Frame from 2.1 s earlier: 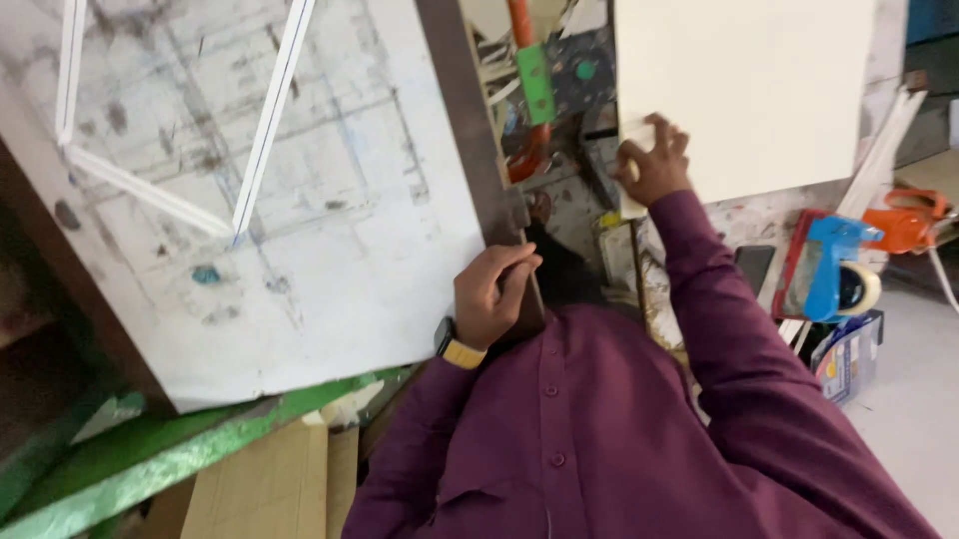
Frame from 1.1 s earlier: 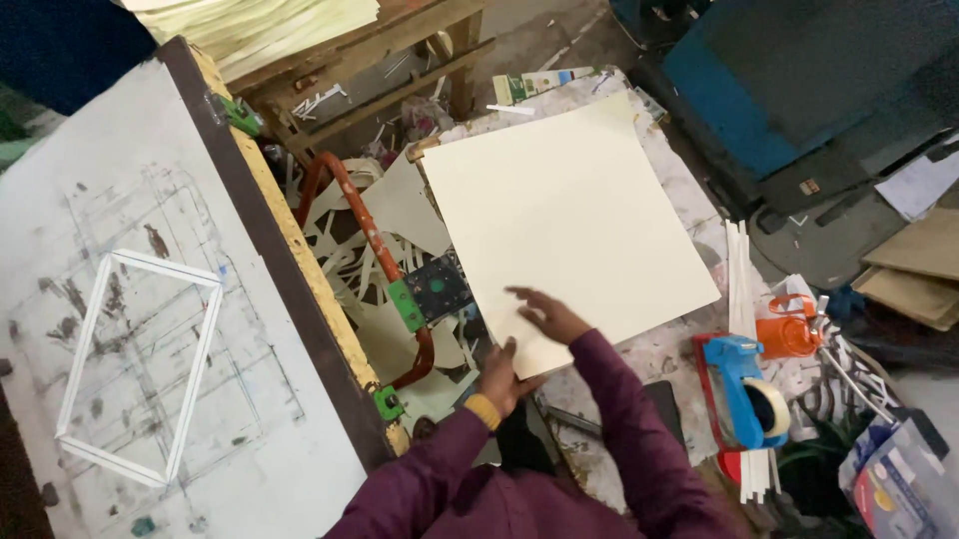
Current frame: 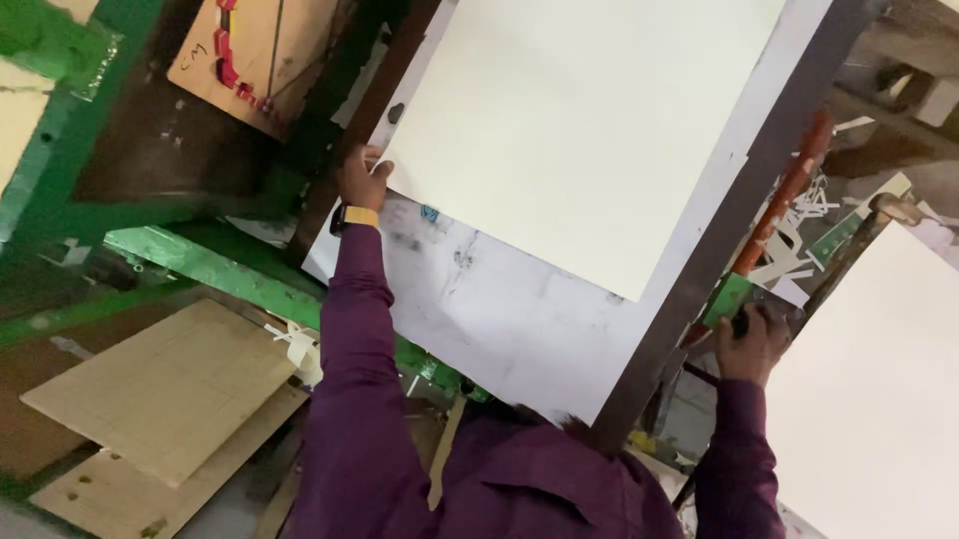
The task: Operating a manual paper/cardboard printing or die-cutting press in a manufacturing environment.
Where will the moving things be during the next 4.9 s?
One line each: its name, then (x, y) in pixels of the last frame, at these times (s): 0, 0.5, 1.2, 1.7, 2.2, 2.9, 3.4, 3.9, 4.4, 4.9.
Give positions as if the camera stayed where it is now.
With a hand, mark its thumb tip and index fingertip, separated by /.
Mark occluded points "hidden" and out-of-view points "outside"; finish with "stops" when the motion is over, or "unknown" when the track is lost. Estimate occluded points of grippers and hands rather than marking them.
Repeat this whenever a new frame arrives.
cream paper sheet: (584, 105) (620, 175) (620, 175) (620, 175) (620, 175) (620, 175) hidden hidden hidden hidden
cream paper sheet: (877, 397) (877, 397) (877, 397) (877, 397) (905, 467) (816, 320) (599, 152) (564, 116) (463, 83) (463, 83)
cream paper sheet: hidden hidden hidden hidden hidden (854, 377) (854, 377) (854, 377) (854, 377) (943, 428)
left hand: (391, 164)/(378, 152) (383, 196)/(358, 175) (670, 421)/(679, 412) (714, 399)/(719, 396) (739, 422)/(744, 422) (719, 352)/(724, 310) (370, 132)/(373, 117) (373, 134)/(353, 128) (316, 250)/(313, 217) (608, 345)/(614, 336)
right hand: (721, 320)/(748, 307) (795, 389)/(813, 377) (747, 403)/(762, 397) (748, 405)/(759, 400) (763, 414)/(782, 397) (792, 462)/(802, 457) (700, 327)/(735, 307) (713, 313)/(739, 296) (725, 388)/(777, 380) (737, 394)/(751, 382)

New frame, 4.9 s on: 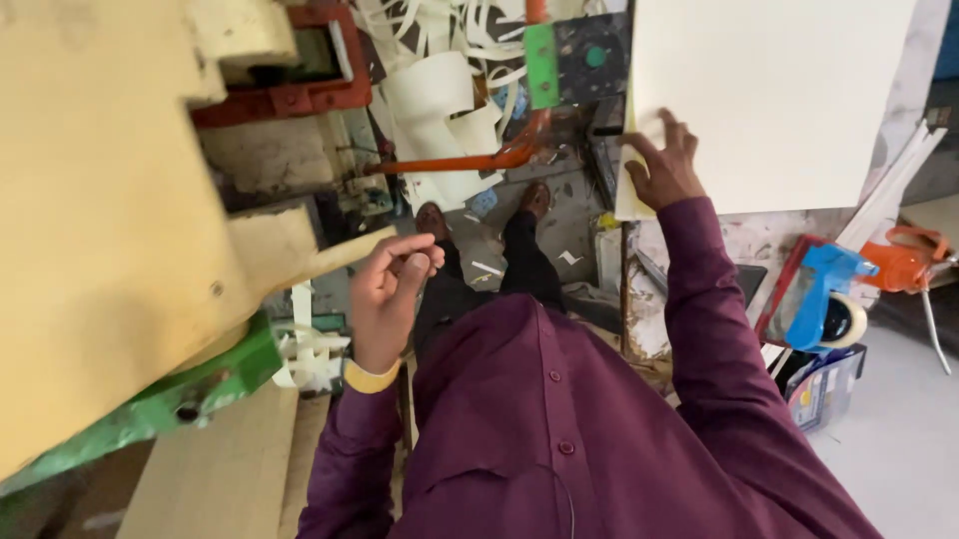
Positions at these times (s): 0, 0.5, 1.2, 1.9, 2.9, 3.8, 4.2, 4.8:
cream paper sheet: (764, 90) (799, 94) (840, 90) (328, 98) outside stops
cream paper sheet: hidden hidden hidden (720, 77) (720, 77) (720, 77) (720, 77) (730, 96)
left hand: (422, 257)/(428, 239) (526, 213)/(533, 203) (641, 199)/(640, 190) (163, 227)/(144, 182) outside (495, 228)/(505, 221) (521, 222)/(527, 219) (618, 223)/(620, 209)
right hand: (627, 168)/(630, 148) (607, 175)/(612, 159) (636, 163)/(649, 122) (629, 150)/(631, 129) (551, 140)/(552, 92) (595, 199)/(596, 174) (570, 206)/(574, 174) (625, 178)/(632, 145)

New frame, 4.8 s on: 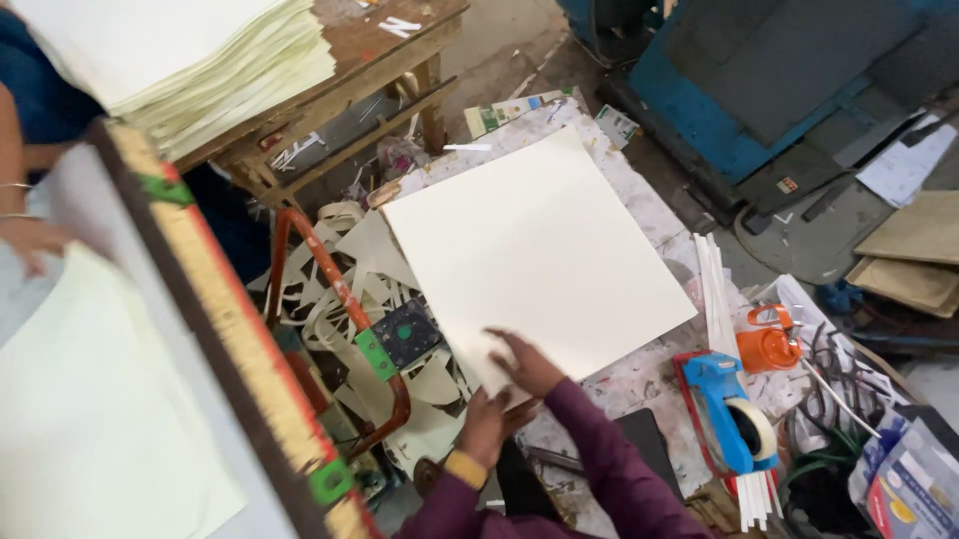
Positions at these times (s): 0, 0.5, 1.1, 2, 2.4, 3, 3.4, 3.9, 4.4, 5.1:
cream paper sheet: (539, 262) (391, 340) (176, 402) hidden hidden hidden (115, 471) (115, 471) hidden hidden
cream paper sheet: hidden (549, 248) (549, 248) (549, 248) (549, 248) (549, 248) (532, 246) (437, 304) (111, 479) outside
left hand: (506, 391)/(511, 375) (247, 492)/(251, 448) outside outside (394, 462)/(403, 449) (471, 410)/(479, 400) (503, 376)/(516, 378) (348, 421)/(335, 394) outside outside
right hand: (490, 357)/(484, 331) (526, 381)/(535, 353) (251, 436)/(232, 419) (508, 374)/(497, 363) (504, 368)/(498, 355) (506, 368)/(493, 359) (501, 361)/(492, 337) (565, 343)/(567, 321) (298, 423)/(287, 414) (474, 367)/(463, 336)

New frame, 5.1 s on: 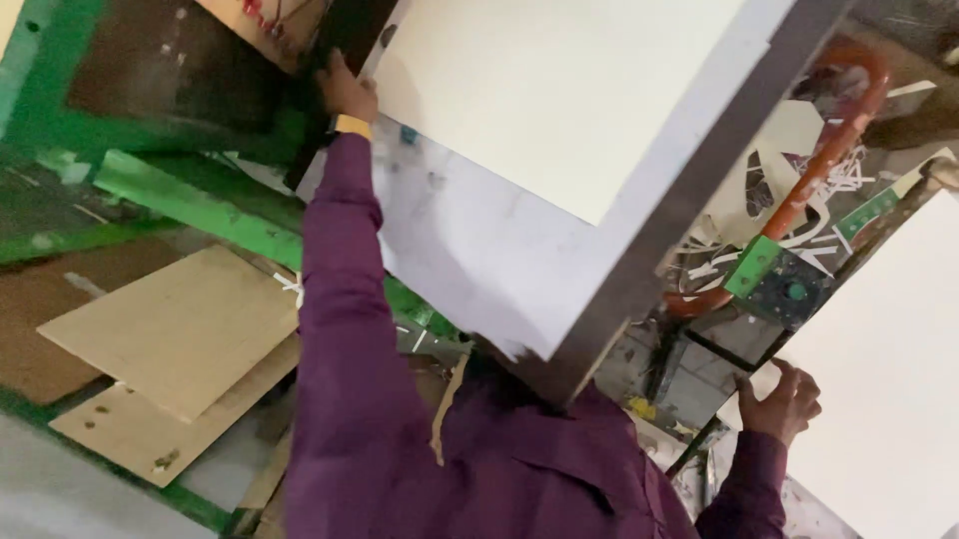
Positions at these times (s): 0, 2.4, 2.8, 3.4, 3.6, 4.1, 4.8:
thin white paper strip: hidden hidden hidden (645, 339) (644, 352) (702, 405) hidden
left hand: (367, 81)/(332, 47) (400, 53)/(385, 32) (469, 17)/(457, 15) (629, 423)/(641, 424) (648, 471)/(655, 470) (649, 441)/(660, 435) (681, 436)/(692, 424)
right hand: (738, 380)/(775, 362) (737, 381)/(747, 377) (737, 384)/(747, 377) (730, 392)/(740, 381) (730, 397)/(738, 381) (746, 376)/(752, 362) (736, 369)/(748, 352)

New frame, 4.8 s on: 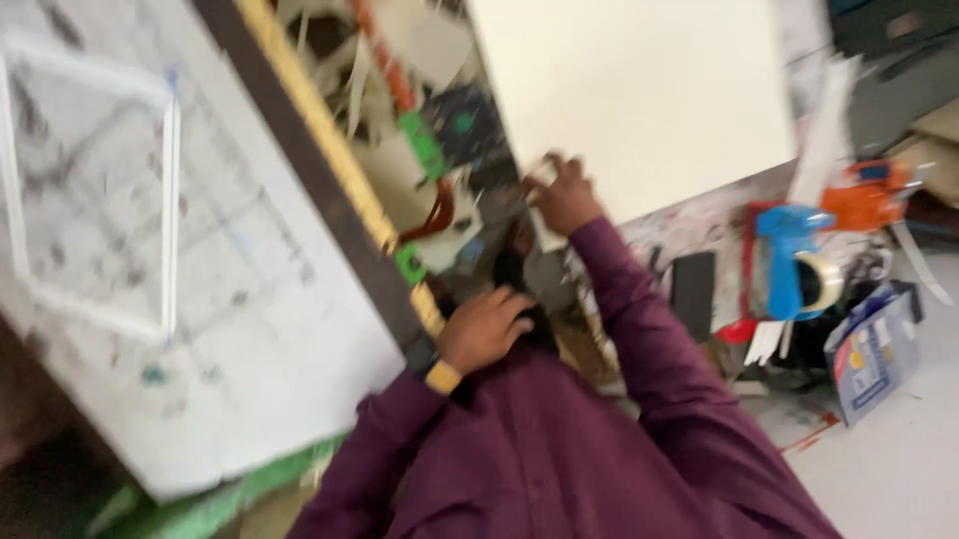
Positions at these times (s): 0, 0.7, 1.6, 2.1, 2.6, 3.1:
cream paper sheet: (637, 90) (637, 90) (347, 77) (154, 185) (68, 205) (68, 205)
left hand: (529, 327)/(529, 305) (521, 247)/(518, 216) (127, 232)/(131, 193) (117, 341)/(104, 345) (109, 364)/(90, 363) (339, 465)/(347, 442)
right hand: (538, 206)/(527, 187) (535, 217)/(532, 188) (558, 191)/(560, 170) (445, 179)/(432, 140) (485, 173)/(485, 133) (538, 197)/(533, 166)

